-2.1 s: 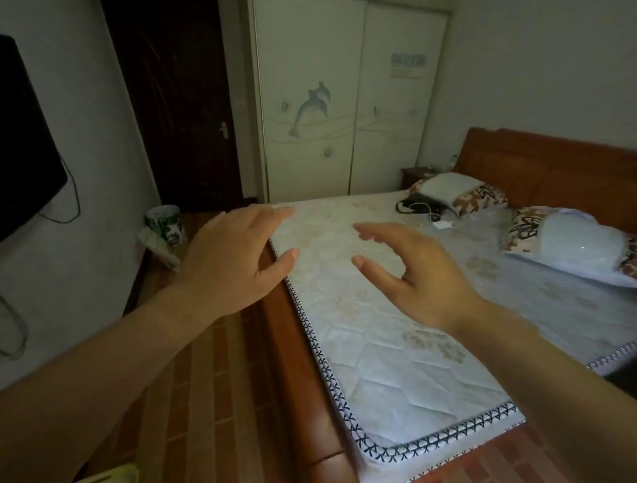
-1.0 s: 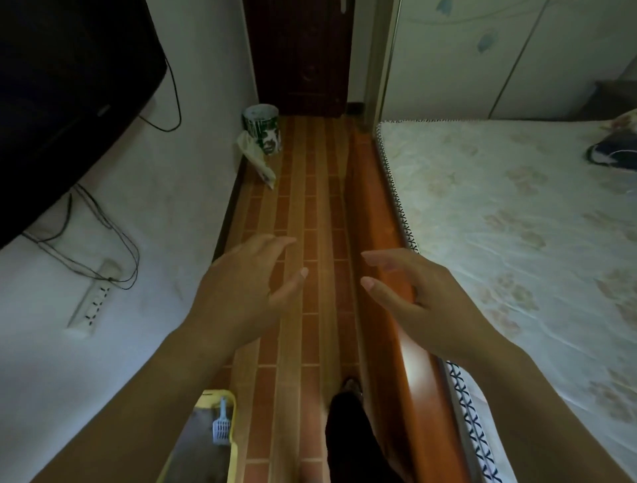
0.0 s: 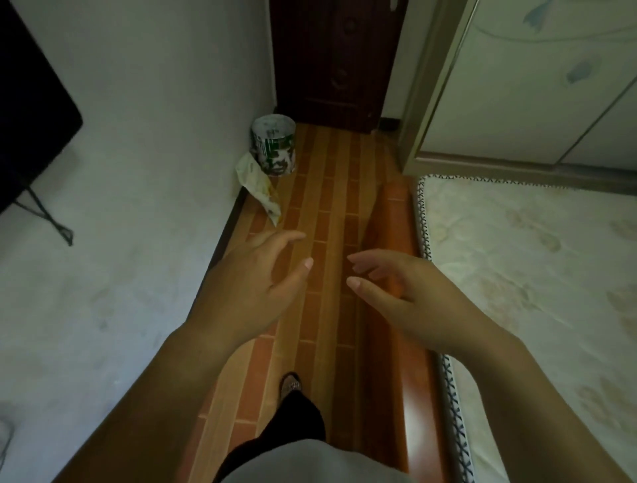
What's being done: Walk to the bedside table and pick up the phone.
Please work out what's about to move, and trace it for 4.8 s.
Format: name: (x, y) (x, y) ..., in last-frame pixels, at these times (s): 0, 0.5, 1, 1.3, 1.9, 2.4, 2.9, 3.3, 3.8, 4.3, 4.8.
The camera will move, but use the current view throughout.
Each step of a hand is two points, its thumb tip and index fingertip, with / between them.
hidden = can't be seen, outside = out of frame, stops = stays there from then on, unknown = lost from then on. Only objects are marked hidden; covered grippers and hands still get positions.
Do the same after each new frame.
left hand: (312, 259)/(310, 231) (323, 104)/(323, 100) (374, 34)/(373, 34) (370, 15)/(370, 15) outside outside/(538, 2) (621, 7)/(630, 11) outside outside outside outside
right hand: (351, 279)/(344, 254) (347, 114)/(347, 111) (388, 29)/(387, 30) (386, 10)/(385, 11) outside outside/(541, 1) (624, 3)/(633, 9) outside outside outside outside

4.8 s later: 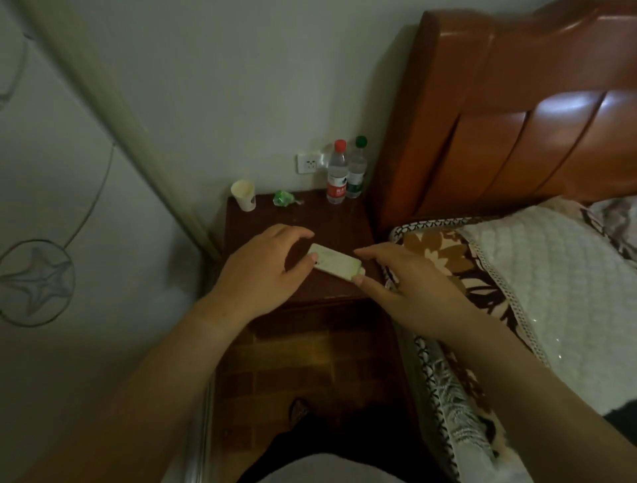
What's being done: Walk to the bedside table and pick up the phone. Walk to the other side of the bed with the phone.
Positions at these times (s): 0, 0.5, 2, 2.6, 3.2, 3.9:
smartphone in pale case with charm: (334, 262) (334, 262) (319, 253) (279, 199) (242, 278) hidden
left hand: (315, 252)/(314, 228) (305, 238)/(302, 227) (291, 252)/(286, 244) (241, 203)/(231, 195) (204, 329)/(172, 320) unknown
right hand: (354, 276)/(352, 246) (340, 242)/(345, 222) (316, 266)/(324, 237) (278, 223)/(288, 179) (260, 306)/(224, 243) unknown

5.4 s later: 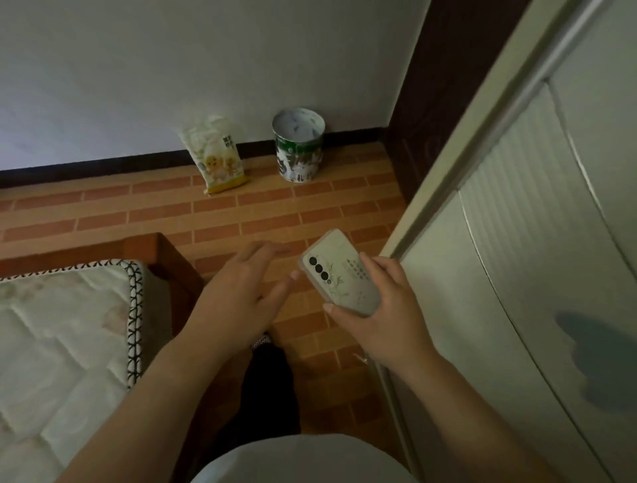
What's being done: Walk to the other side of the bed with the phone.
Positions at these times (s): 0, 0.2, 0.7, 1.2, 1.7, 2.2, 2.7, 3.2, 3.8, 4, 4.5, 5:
smartphone in pale case with charm: (341, 274) (288, 181) (187, 63) outside outside outside outside outside outside outside outside hidden
left hand: (299, 273)/(297, 246) (252, 175)/(254, 159) (147, 60)/(147, 58) outside outside outside outside outside outside outside outside unknown
right hand: (324, 307)/(360, 246) (273, 205)/(306, 163) (177, 80)/(195, 49) (106, 5)/outside outside outside outside outside outside outside outside unknown

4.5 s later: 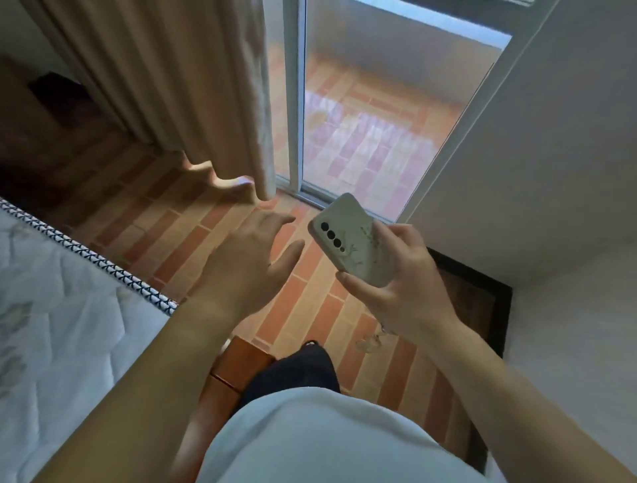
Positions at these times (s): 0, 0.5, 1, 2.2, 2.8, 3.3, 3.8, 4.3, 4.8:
smartphone in pale case with charm: (353, 242) (290, 71) (166, 9) outside outside outside outside outside outside
left hand: (303, 241)/(296, 214) (251, 75)/(248, 68) (134, 16)/(128, 13) outside outside outside outside outside outside
right hand: (335, 276)/(361, 212) (280, 89)/(301, 60) (163, 20)/outside outside outside outside outside outside outside

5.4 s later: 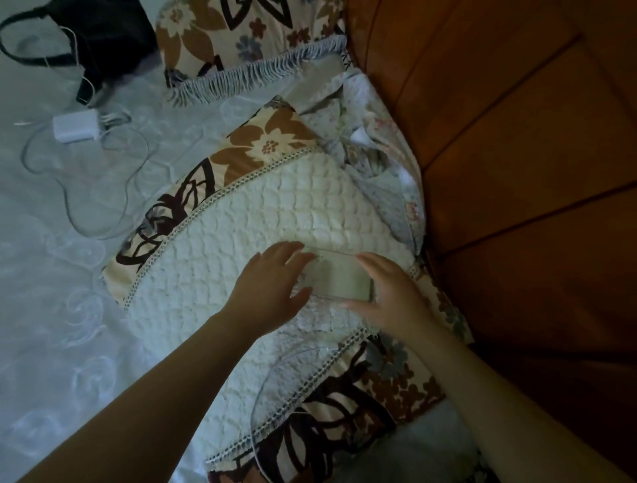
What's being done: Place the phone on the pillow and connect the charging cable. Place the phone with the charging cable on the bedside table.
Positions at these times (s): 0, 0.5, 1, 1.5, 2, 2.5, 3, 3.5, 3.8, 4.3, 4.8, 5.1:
smartphone in pale case with charm: (323, 275) (321, 271) (269, 286) (213, 347) (156, 341) (192, 335) (147, 415) outside outside outside hidden outside
white charging cable: (255, 438) (255, 438) (255, 438) (264, 452) (267, 449) (266, 451) outside outside outside outside outside outside
left hand: (312, 288)/(313, 250) (344, 303)/(348, 250) (296, 312)/(290, 257) (244, 377)/(235, 315) (187, 373)/(180, 310) (219, 367)/(218, 303) (185, 473)/(181, 366) outside outside outside unknown
right hand: (341, 298)/(357, 251) (369, 324)/(388, 283) (347, 351)/(356, 322) (316, 367)/(327, 343) (317, 352)/(342, 353) (306, 338)/(319, 334) (247, 482)/outside outside unknown

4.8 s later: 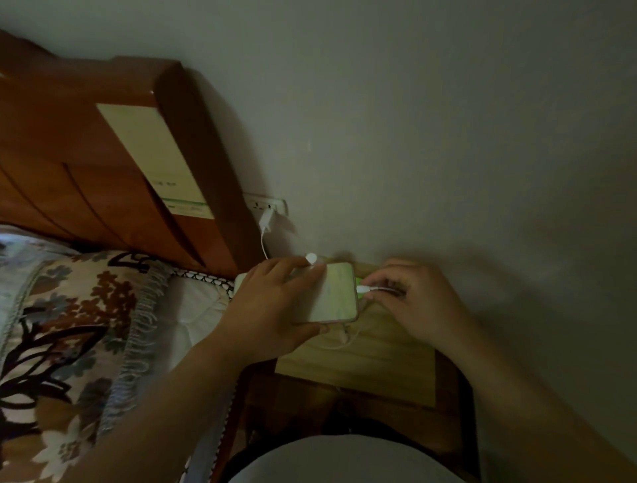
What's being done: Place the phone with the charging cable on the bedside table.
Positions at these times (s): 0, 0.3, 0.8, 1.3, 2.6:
smartphone in pale case with charm: (297, 294) (297, 297) (326, 309) (383, 323) (403, 329)
white charging cable: (333, 348) (324, 360) (279, 270) (312, 293) (392, 314)
left hand: (325, 331)/(318, 263) (326, 334)/(320, 268) (349, 347)/(356, 282) (393, 356)/(406, 304) (396, 319)/(401, 297)
right hand: (364, 293)/(361, 287) (361, 297)/(358, 288) (355, 351)/(367, 273) (398, 353)/(412, 304) (407, 351)/(430, 337)

